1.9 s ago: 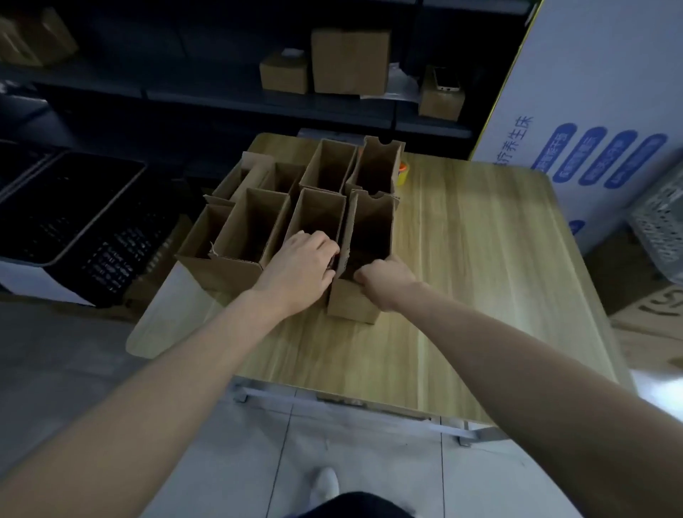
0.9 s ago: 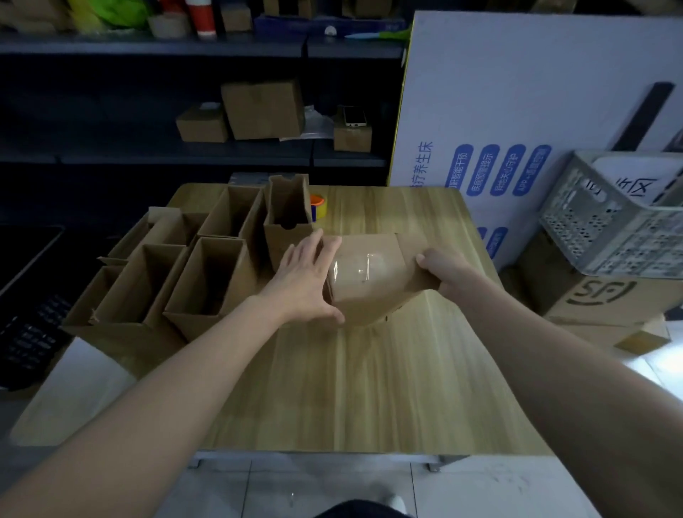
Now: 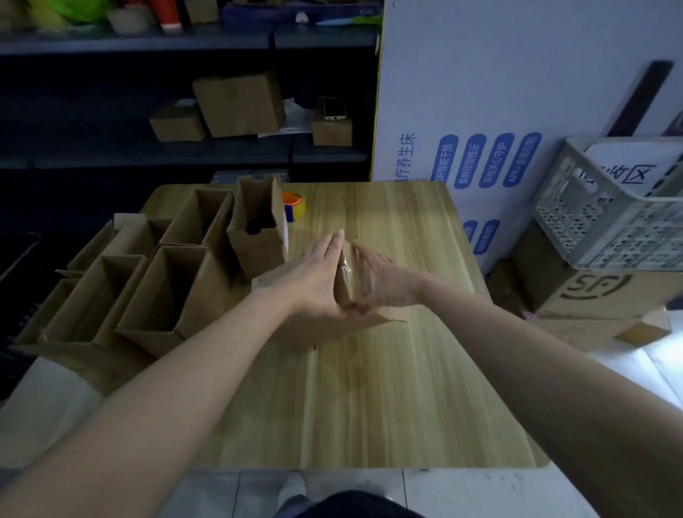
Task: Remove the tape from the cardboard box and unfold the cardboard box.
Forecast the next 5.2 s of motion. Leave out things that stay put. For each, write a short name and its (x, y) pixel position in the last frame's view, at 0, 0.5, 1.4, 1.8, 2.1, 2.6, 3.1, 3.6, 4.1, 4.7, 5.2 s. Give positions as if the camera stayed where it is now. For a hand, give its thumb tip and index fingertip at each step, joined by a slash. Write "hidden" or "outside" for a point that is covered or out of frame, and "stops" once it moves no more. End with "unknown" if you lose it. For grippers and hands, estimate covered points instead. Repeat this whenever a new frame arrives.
brown cardboard box with notched flaps: (341, 299) (328, 302) (348, 309) stops
strip of clear tape: (348, 272) (350, 268) (341, 281) (348, 282) (351, 286) (353, 287) (356, 283) (356, 284) (355, 283) (342, 284) (337, 285)
left hand: (355, 320)/(342, 226) (336, 307)/(343, 226) (330, 292)/(330, 264) (335, 289)/(338, 269) (338, 286)/(340, 278) (345, 280)/(349, 283) (353, 292)/(348, 275) (348, 283)/(347, 272) (348, 280)/(352, 270) (331, 283)/(330, 269) (321, 286)/(321, 281)
right hand: (351, 316)/(357, 237) (367, 325)/(373, 259) (352, 309)/(358, 253) (368, 307)/(366, 258) (367, 306)/(366, 258) (367, 307)/(366, 258) (366, 306)/(364, 256) (365, 306)/(365, 256) (366, 305)/(364, 255) stops

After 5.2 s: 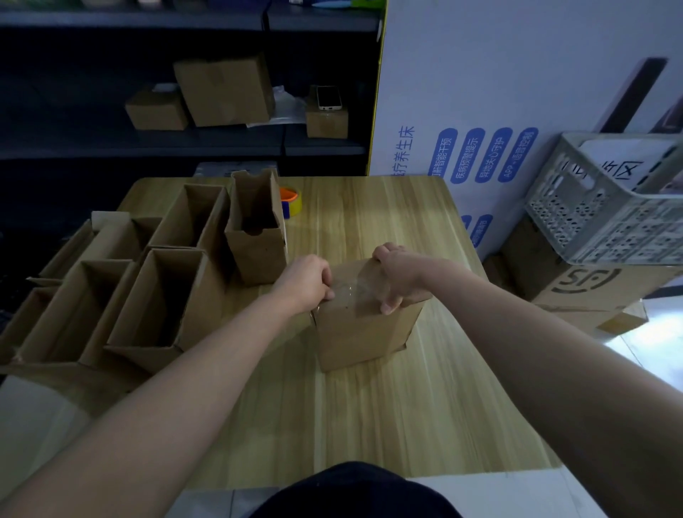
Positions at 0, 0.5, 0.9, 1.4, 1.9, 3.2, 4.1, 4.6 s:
brown cardboard box with notched flaps: (365, 317) (366, 315) (367, 275) (366, 282) (369, 291) (363, 304) (369, 309) (368, 313)
left hand: (334, 292)/(334, 286) (355, 327)/(344, 269) (338, 257)/(322, 262) (319, 265)/(326, 281) (315, 298)/(325, 307) (333, 280)/(333, 274) (332, 284)/(340, 284) (325, 290)/(322, 291)
right hand: (381, 313)/(373, 252) (380, 306)/(372, 249) (389, 263)/(415, 228) (406, 244)/(424, 224) (413, 269)/(405, 252) (359, 275)/(361, 236) (358, 279)/(368, 245) (363, 280)/(377, 250)

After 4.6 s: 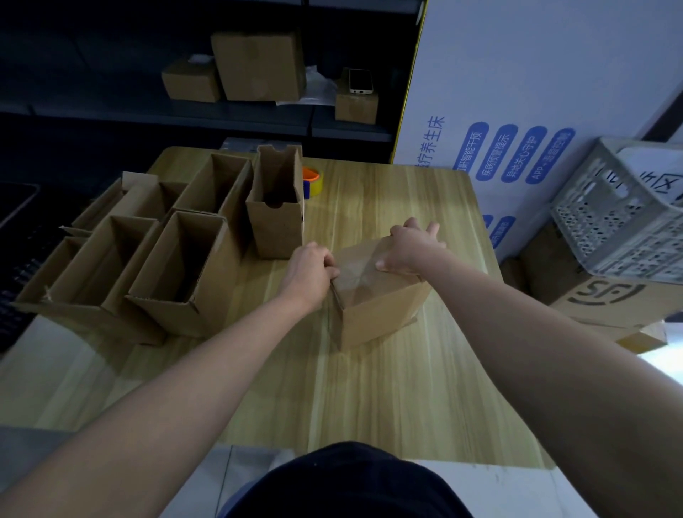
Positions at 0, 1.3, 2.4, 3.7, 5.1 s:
brown cardboard box with notched flaps: (377, 294) (381, 294) (382, 294) (374, 281) (417, 275)
strip of clear tape: (357, 278) (362, 275) (362, 273) (336, 248) (359, 244)
left hand: (337, 266)/(335, 267) (347, 266)/(347, 269) (354, 275)/(353, 264) (326, 219)/(325, 221) (346, 238)/(335, 238)
right hand: (376, 261)/(393, 234) (379, 265)/(398, 238) (378, 263)/(398, 236) (363, 289)/(353, 206) (439, 279)/(449, 208)

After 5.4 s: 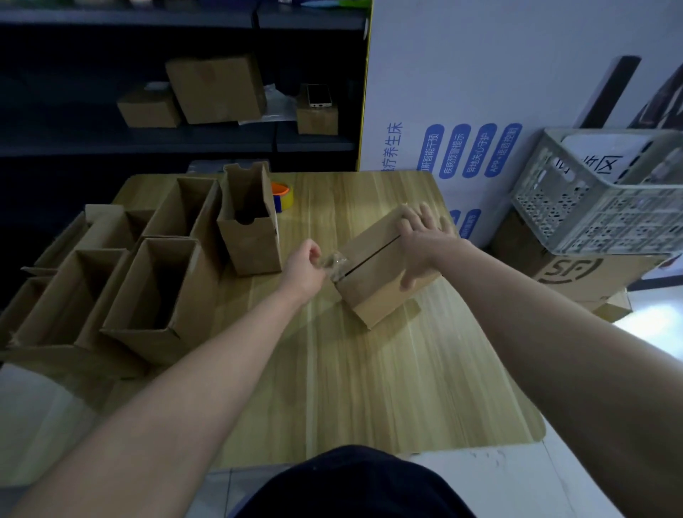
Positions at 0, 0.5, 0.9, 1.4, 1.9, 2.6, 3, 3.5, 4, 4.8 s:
brown cardboard box with notched flaps: (386, 267) (381, 290) (371, 314) (372, 306) (381, 277) (376, 287) (365, 292) (364, 291) (358, 295) (360, 271)
strip of clear tape: (333, 263) (338, 261) (310, 295) (314, 287) (268, 290) (291, 346) (283, 362) (282, 342) stops
left hand: (329, 268)/(322, 258) (328, 265)/(334, 250) (299, 287)/(302, 297) (314, 278)/(316, 286) (252, 287)/(251, 292) (276, 340)/(280, 330) (267, 355)/(275, 351) (266, 320)/(266, 314) (318, 275)/(310, 260) (323, 263)/(314, 251)
right hand: (402, 288)/(396, 217) (376, 311)/(355, 240) (353, 329)/(356, 266) (355, 319)/(359, 258) (364, 291)/(370, 227) (357, 303)/(361, 239) (347, 308)/(349, 245) (344, 306)/(346, 242) (357, 272)/(378, 252) (388, 243)/(391, 242)

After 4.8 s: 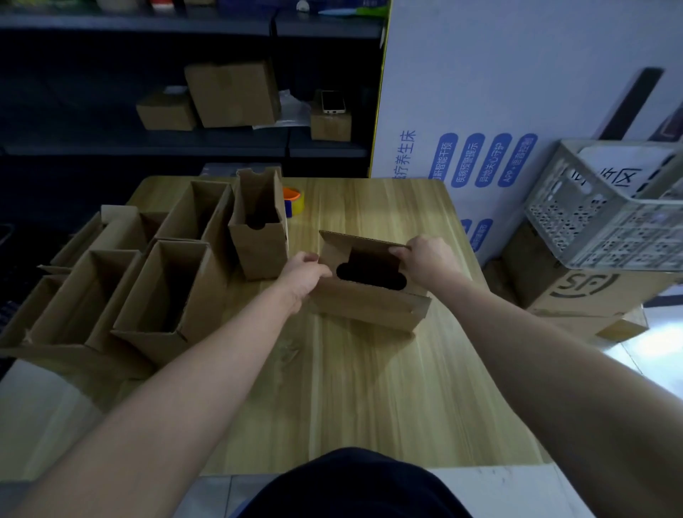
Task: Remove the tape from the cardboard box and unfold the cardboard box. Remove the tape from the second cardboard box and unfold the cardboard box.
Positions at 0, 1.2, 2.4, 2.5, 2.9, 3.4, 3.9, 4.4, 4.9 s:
brown cardboard box with notched flaps: (368, 281) (356, 260) (386, 306) (388, 316) (392, 323) (387, 318) (385, 272) (382, 246) (376, 238)
left hand: (331, 271)/(322, 259) (306, 247)/(305, 249) (339, 279)/(332, 272) (344, 290)/(336, 287) (368, 330)/(349, 302) (362, 350)/(365, 309) (359, 303)/(362, 279) (359, 270)/(361, 250) (301, 213)/(312, 205)
right hand: (398, 254)/(400, 252) (383, 253)/(425, 228) (409, 308)/(445, 283) (413, 314)/(443, 296) (417, 316)/(438, 297) (407, 350)/(413, 309) (402, 297)/(409, 265) (399, 267)/(408, 250) (330, 220)/(331, 205)

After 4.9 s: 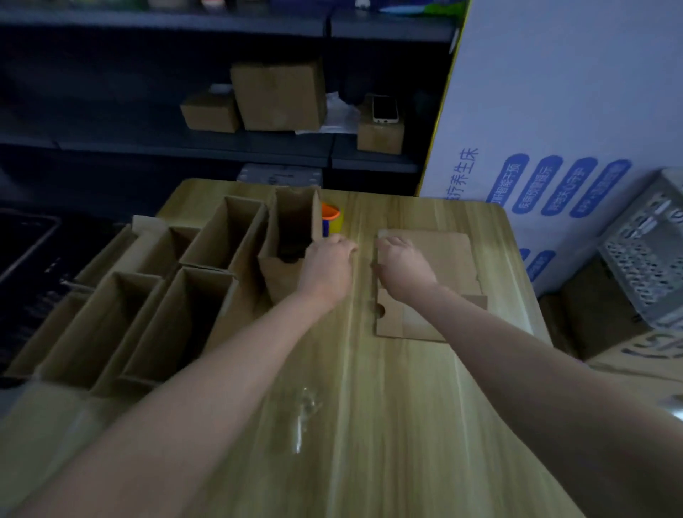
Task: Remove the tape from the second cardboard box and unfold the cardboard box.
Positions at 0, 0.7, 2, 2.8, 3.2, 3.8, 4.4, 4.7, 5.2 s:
brown open-topped cardboard box: (187, 326) (201, 331) (421, 356) (446, 386) (446, 385) (448, 387) stops
left hand: (341, 254)/(355, 244) (119, 314)/(136, 302) (386, 395)/(374, 321) (415, 384)/(409, 362) (407, 371)/(404, 376) (413, 357)/(414, 363) (416, 359)/(419, 364) (419, 360)/(421, 364) (418, 356)/(421, 355)
right hand: (374, 262)/(376, 242) (146, 415)/(169, 376) (461, 332)/(453, 330) (437, 423)/(458, 337) (434, 423)/(455, 341) (434, 423)/(457, 344) stops

